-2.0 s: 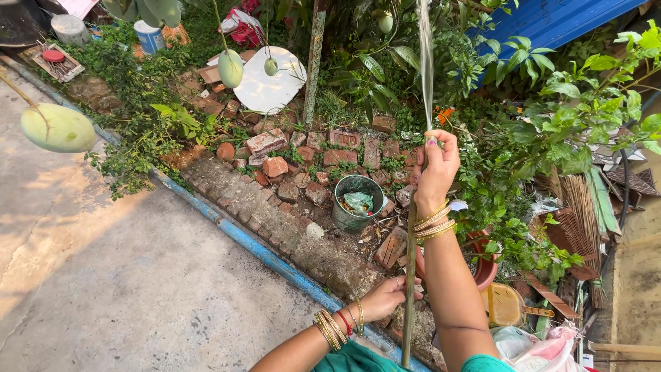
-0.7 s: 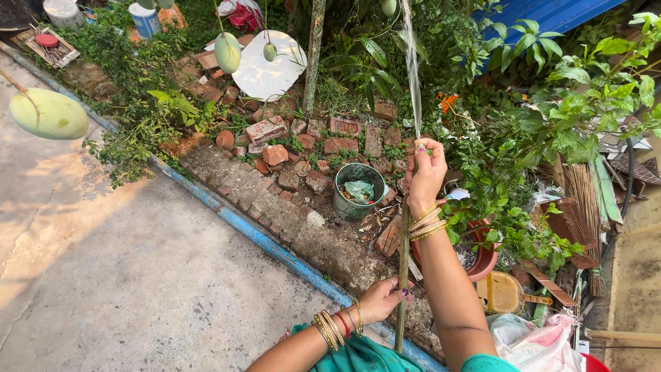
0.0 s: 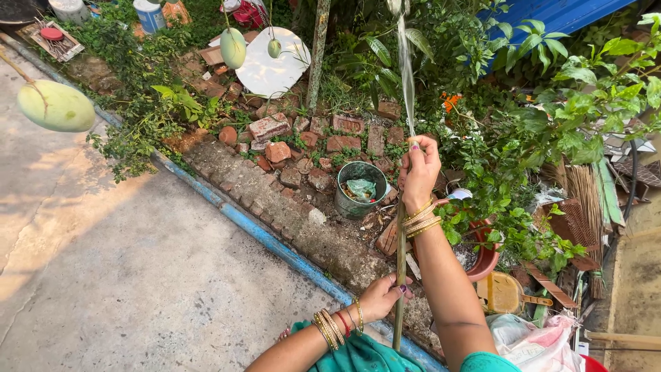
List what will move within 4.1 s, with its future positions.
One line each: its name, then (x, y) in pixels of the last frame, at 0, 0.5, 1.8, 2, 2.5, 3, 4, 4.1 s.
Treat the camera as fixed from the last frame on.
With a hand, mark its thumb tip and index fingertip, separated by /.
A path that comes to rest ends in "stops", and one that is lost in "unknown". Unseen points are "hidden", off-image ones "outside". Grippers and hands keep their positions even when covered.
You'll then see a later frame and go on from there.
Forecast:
right hand: (414, 145)/(412, 142) (393, 150)/(391, 151) (392, 155)/(390, 154) (390, 155)/(387, 150) (399, 149)/(394, 144) (384, 156)/(380, 152) (377, 150)/(372, 144) (380, 151)/(374, 144)

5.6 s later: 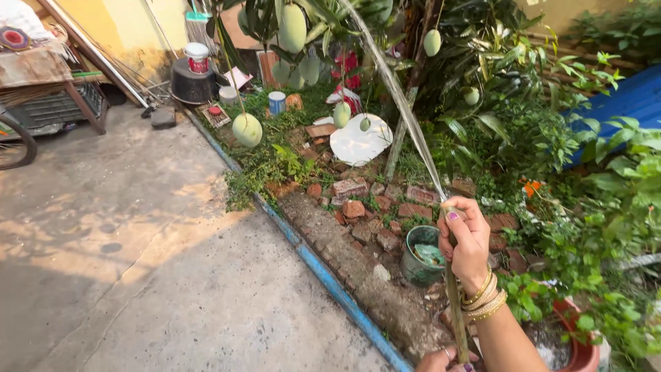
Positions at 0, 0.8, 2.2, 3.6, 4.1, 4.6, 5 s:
olive green garden hose: (455, 310) outside outside outside outside stops
right hand: (452, 214)/(446, 207) (573, 323)/(569, 316) outside outside outside stops

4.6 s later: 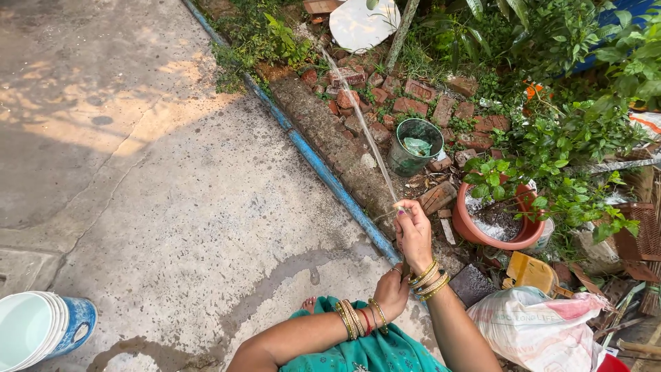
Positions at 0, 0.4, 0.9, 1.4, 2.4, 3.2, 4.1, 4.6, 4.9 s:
olive green garden hose: (405, 269) (405, 268) (405, 270) (404, 271) (376, 270) (370, 262) (331, 237) (354, 241) (338, 240)
left hand: (406, 276)/(406, 272) (406, 276)/(405, 272) (405, 279)/(406, 272) (404, 280)/(405, 274) (365, 200)/(377, 197) (365, 199)/(373, 184) (332, 145)/(331, 136) (360, 141)/(362, 137) (330, 132)/(330, 131)
right hand: (400, 212)/(397, 207) (399, 212)/(397, 207) (397, 213)/(394, 208) (399, 213)/(396, 209) (380, 197)/(377, 194) (374, 183)/(371, 179) (401, 284)/(401, 278) (365, 181)/(353, 178) (335, 183)/(329, 193)

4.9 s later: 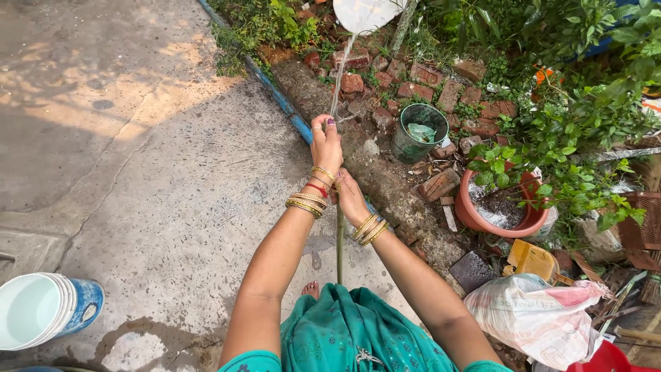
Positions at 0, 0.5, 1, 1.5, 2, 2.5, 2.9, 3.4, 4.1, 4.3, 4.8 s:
olive green garden hose: (340, 229) (345, 232) (347, 234) (349, 236) (351, 237) (353, 239) (352, 241) (355, 243) (387, 260) (399, 285) (433, 324)
left hand: (333, 119)/(333, 118) (323, 124)/(320, 122) (319, 128)/(316, 126) (320, 130)/(319, 128) (323, 130)/(322, 128) (324, 133)/(324, 131) (324, 139)/(324, 138) (331, 141)/(331, 140) (419, 156)/(420, 152) (433, 184)/(432, 179) (490, 242)/(490, 236)
right hand: (338, 172)/(331, 182) (339, 173)/(333, 182) (339, 174)/(334, 188) (342, 176)/(339, 190) (345, 176)/(341, 192) (346, 180)/(340, 192) (345, 183)/(340, 197) (350, 186)/(345, 199) (403, 211)/(390, 210) (417, 240)/(402, 239) (457, 290)/(446, 275)

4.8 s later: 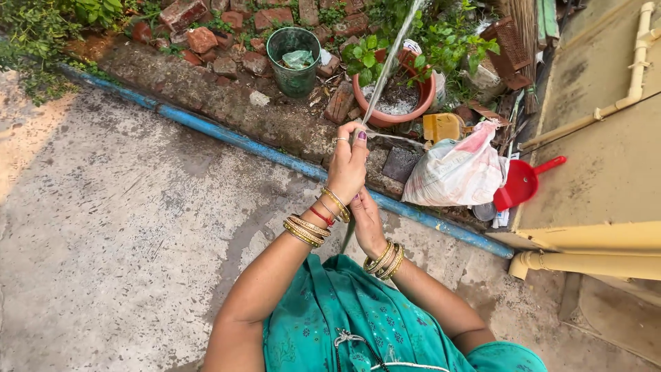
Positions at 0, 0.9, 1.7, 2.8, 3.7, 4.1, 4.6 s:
olive green garden hose: (348, 234) (338, 221) (319, 208) (316, 204) (319, 207) (322, 214) (380, 233)
left hand: (362, 135)/(361, 130) (332, 107)/(335, 107) (311, 85)/(315, 85) (308, 79)/(311, 78) (312, 102)/(315, 103) (321, 129)/(323, 130) (379, 206)/(382, 221)
right hand: (354, 194)/(342, 185) (339, 167)/(327, 168) (321, 148)/(310, 154) (316, 140)/(309, 153) (318, 154)/(312, 168) (322, 174)/(316, 182) (390, 230)/(378, 228)

